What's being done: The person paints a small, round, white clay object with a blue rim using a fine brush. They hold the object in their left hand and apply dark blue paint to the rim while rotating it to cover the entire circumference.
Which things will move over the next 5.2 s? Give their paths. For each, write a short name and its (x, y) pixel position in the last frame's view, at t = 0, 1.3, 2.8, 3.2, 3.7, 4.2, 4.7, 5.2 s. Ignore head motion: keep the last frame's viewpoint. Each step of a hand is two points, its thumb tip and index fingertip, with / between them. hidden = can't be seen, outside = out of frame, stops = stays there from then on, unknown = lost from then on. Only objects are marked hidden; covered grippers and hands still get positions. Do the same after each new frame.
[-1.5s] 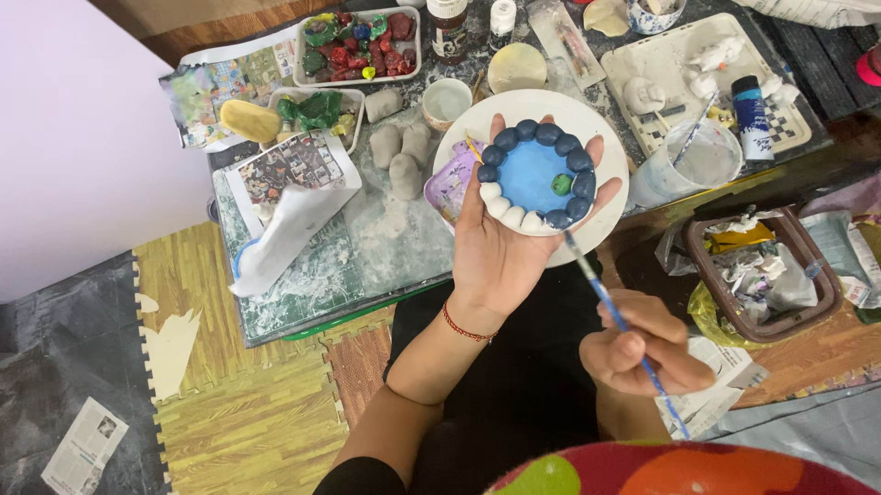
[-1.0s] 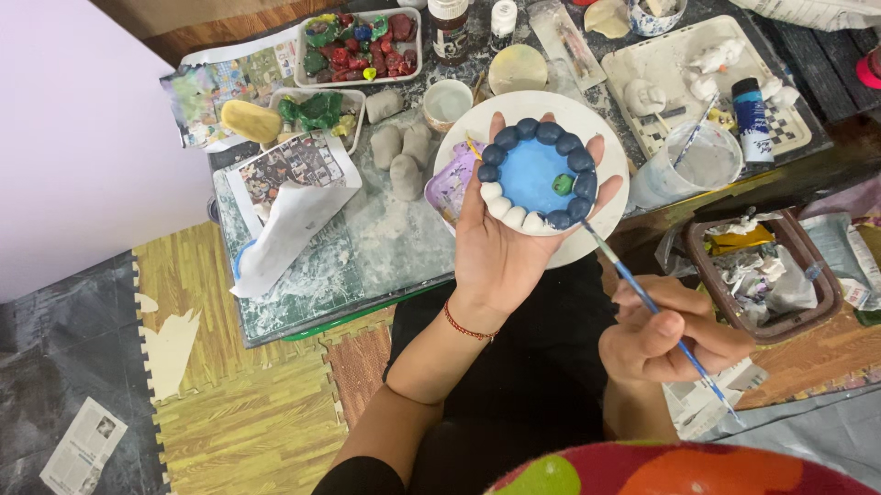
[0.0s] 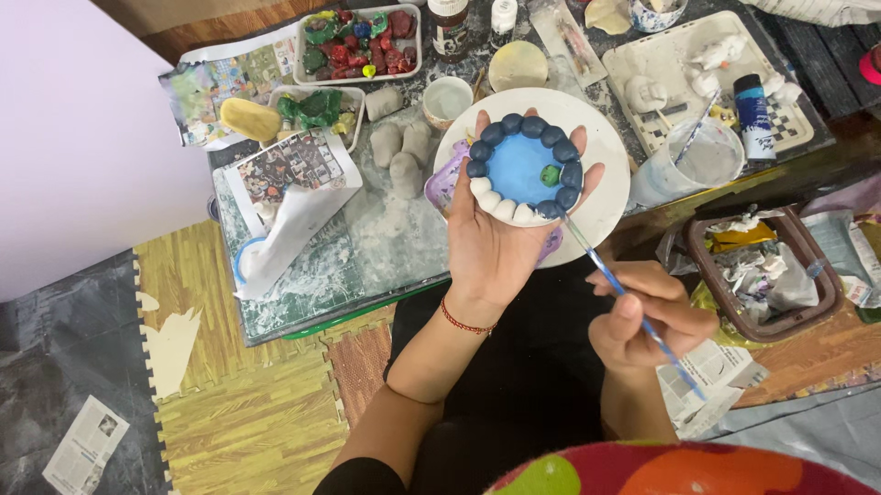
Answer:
round clay pond with blue pebble rim: (524, 169) (517, 174) (525, 174) (532, 173) (532, 174) (523, 170) (483, 139) (495, 136)
blue-handled paintbrush: (632, 304) (640, 293) (634, 302) (640, 293) (635, 293) (625, 294) (615, 248) (569, 255)
left hand: (471, 155)/(485, 105) (453, 169)/(463, 114) (463, 162)/(485, 116) (473, 160)/(500, 117) (474, 158)/(498, 116) (462, 160)/(479, 108) (431, 130)/(451, 89) (449, 124)/(470, 90)
right hand: (622, 303)/(656, 298) (637, 285)/(664, 281) (621, 291)/(651, 286) (615, 278)/(655, 277) (621, 286)/(663, 289) (611, 288)/(649, 289) (602, 247)/(598, 240) (559, 250)/(565, 248)

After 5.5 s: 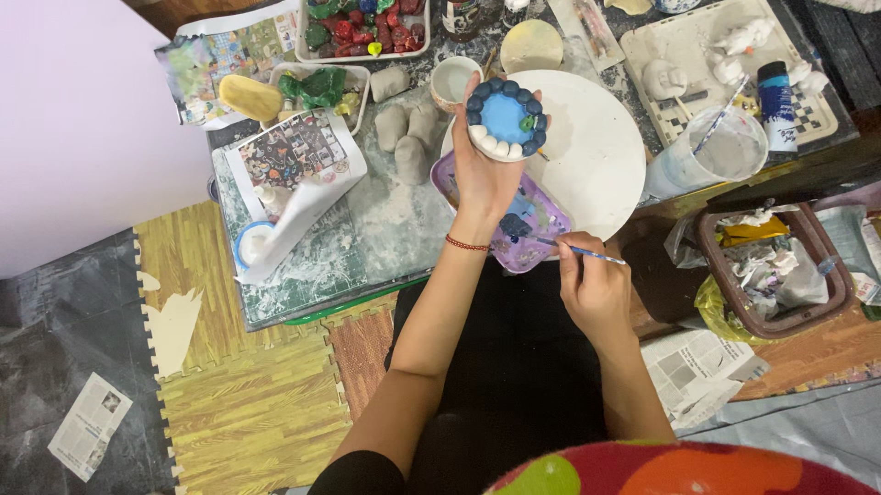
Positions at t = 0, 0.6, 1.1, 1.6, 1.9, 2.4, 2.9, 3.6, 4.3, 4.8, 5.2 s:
round clay pond with blue pebble rim: (505, 120) (510, 121) (561, 174) (564, 191) (568, 203) (581, 216) (587, 216) (593, 213) (592, 213) (592, 213) (582, 210)
blue-handled paintbrush: (577, 250) (645, 244) (677, 330) (659, 336) (669, 334) (685, 330) (668, 344) (654, 346) (676, 346) (686, 336) (698, 334)
left hand: (457, 107)/(480, 70) (459, 107)/(481, 64) (481, 149)/(536, 101) (483, 173)/(543, 122) (486, 187)/(578, 141) (511, 206)/(588, 170) (516, 216)/(586, 177) (528, 229)/(603, 177) unknown
right hand: (562, 244)/(569, 239) (665, 242)/(648, 245) (673, 327)/(689, 306) (633, 317)/(636, 305) (652, 328)/(670, 307) (672, 321)/(700, 305) (640, 326)/(665, 309) (625, 327)/(654, 317) (635, 321)/(668, 309) (645, 306)/(686, 301) (662, 305)/(699, 300)

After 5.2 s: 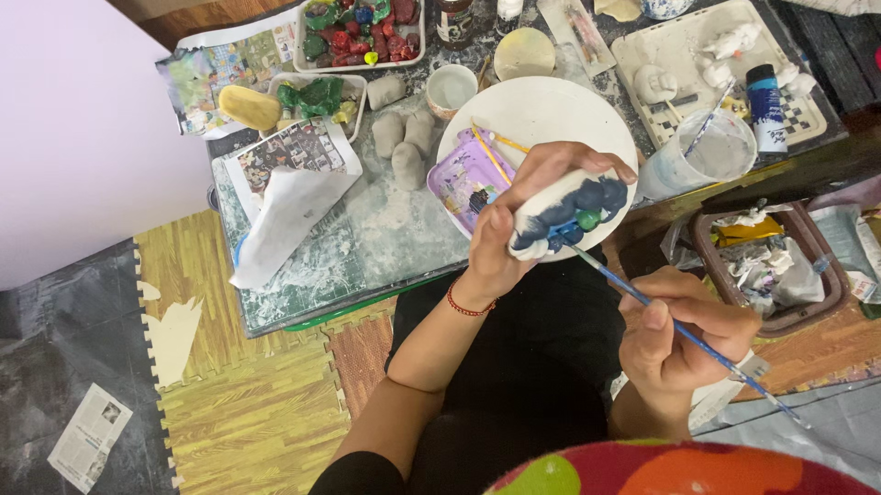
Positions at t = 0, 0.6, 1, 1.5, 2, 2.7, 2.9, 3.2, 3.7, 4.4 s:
round clay pond with blue pebble rim: (569, 214) (551, 188) (548, 184) (538, 183) (531, 182) (525, 179) (520, 178) (516, 178) (511, 174) (504, 178)
blue-handled paintbrush: (687, 334) (659, 344) (647, 348) (633, 340) (622, 339) (642, 315) (644, 327) (635, 327) (605, 329) (609, 333)
left hand: (499, 210)/(570, 170) (473, 157)/(521, 101) (470, 154)/(515, 97) (464, 173)/(498, 104) (468, 186)/(490, 109) (458, 174)/(474, 107) (455, 178)/(468, 110) (452, 180)/(461, 112) (439, 159)/(458, 98) (428, 168)/(453, 111)
right hand: (651, 307)/(687, 301) (632, 333)/(636, 322) (629, 336)/(640, 324) (610, 329)/(633, 316) (595, 320)/(629, 308) (623, 301)/(653, 299) (618, 306)/(644, 298) (610, 310)/(636, 303) (592, 328)/(602, 322) (585, 317)/(594, 317)

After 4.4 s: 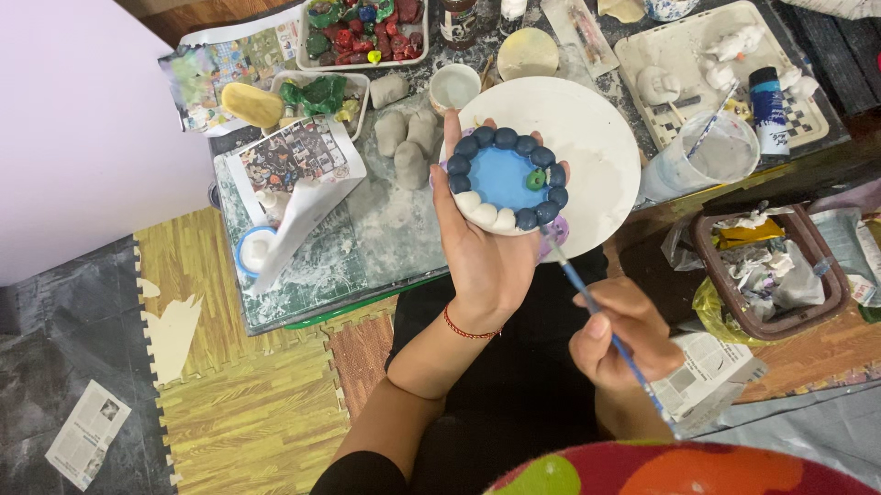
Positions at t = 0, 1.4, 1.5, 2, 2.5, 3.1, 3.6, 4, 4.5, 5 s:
round clay pond with blue pebble rim: (507, 179) (496, 179) (496, 178) (504, 186) (507, 186) (504, 184) (512, 184) (515, 183) (516, 183) (523, 185)
blue-handled paintbrush: (611, 334) (633, 313) (633, 313) (621, 329) (624, 334) (606, 329) (597, 317) (606, 320) (626, 334) (621, 337)
left hand: (431, 168)/(455, 111) (419, 176)/(435, 113) (421, 178)/(435, 115) (430, 193)/(439, 120) (432, 188)/(444, 118) (424, 183)/(441, 112) (433, 176)/(456, 108) (436, 169)/(461, 105) (435, 169)/(468, 105) (449, 175)/(479, 112)
right hand: (587, 318)/(596, 319) (622, 307)/(653, 297) (634, 316)/(662, 306) (595, 312)/(624, 303) (599, 314)/(619, 307) (582, 304)/(594, 307) (585, 315)/(606, 312) (601, 318)/(622, 322) (627, 332)/(636, 329) (635, 349)/(640, 336)

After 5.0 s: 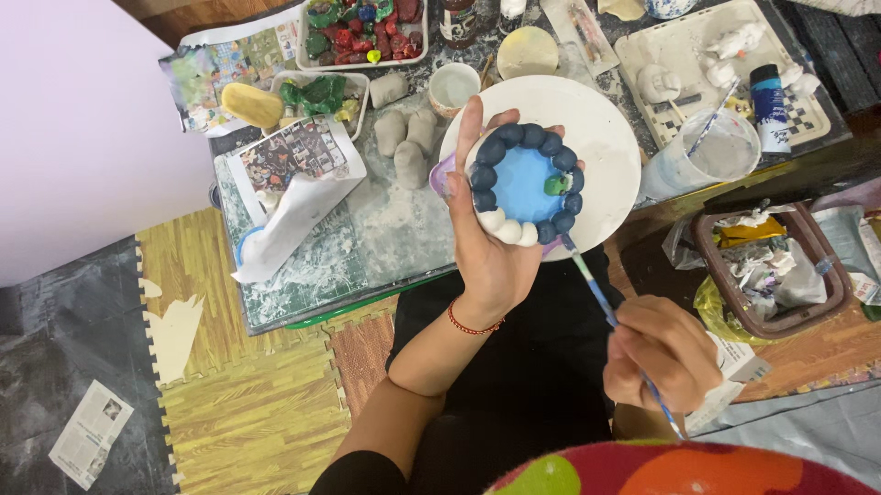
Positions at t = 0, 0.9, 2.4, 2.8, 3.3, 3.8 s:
round clay pond with blue pebble rim: (524, 183) (531, 183) (543, 177) (509, 163) (483, 137) (503, 136)
blue-handled paintbrush: (622, 336) (634, 340) (650, 347) (670, 276) (608, 253) (572, 253)
left hand: (449, 172)/(480, 108) (453, 161)/(488, 102) (478, 133)/(522, 100) (459, 148)/(482, 108) (439, 127)/(456, 88) (463, 120)/(479, 85)
right hand: (636, 348)/(642, 335) (637, 351)/(638, 327) (661, 389)/(659, 337) (683, 264)/(690, 262) (582, 242)/(590, 240) (554, 246)/(566, 240)

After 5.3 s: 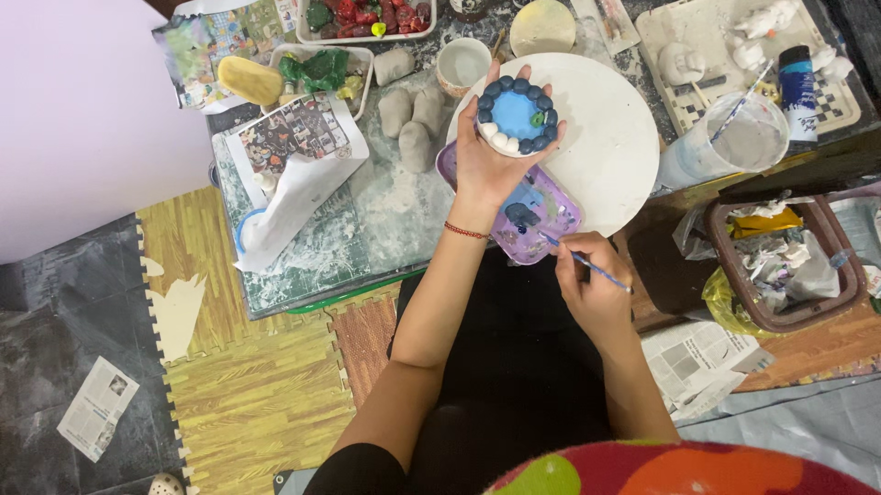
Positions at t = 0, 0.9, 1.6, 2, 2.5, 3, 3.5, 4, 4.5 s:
round clay pond with blue pebble rim: (516, 117) (559, 161) (569, 196) (576, 209) (588, 219) (595, 210) (583, 193) (580, 184) (575, 182)
blue-handled paintbrush: (585, 263) (663, 316) (653, 347) (652, 343) (646, 354) (629, 343) (653, 345) (657, 356) (671, 349)
left hand: (475, 99)/(493, 62) (468, 135)/(525, 74) (471, 197)/(529, 125) (486, 209)/(603, 164) (495, 227)/(586, 171) (510, 213)/(614, 160) (495, 188)/(552, 119) (486, 159)/(538, 93) (484, 155)/(530, 96)
right hand: (559, 248)/(570, 247) (658, 320)/(671, 298) (645, 340)/(639, 329) (655, 340)/(671, 329) (653, 357)/(657, 351) (625, 342)/(639, 343) (641, 339)/(647, 340) (669, 374)/(705, 361) (674, 363)/(710, 347)

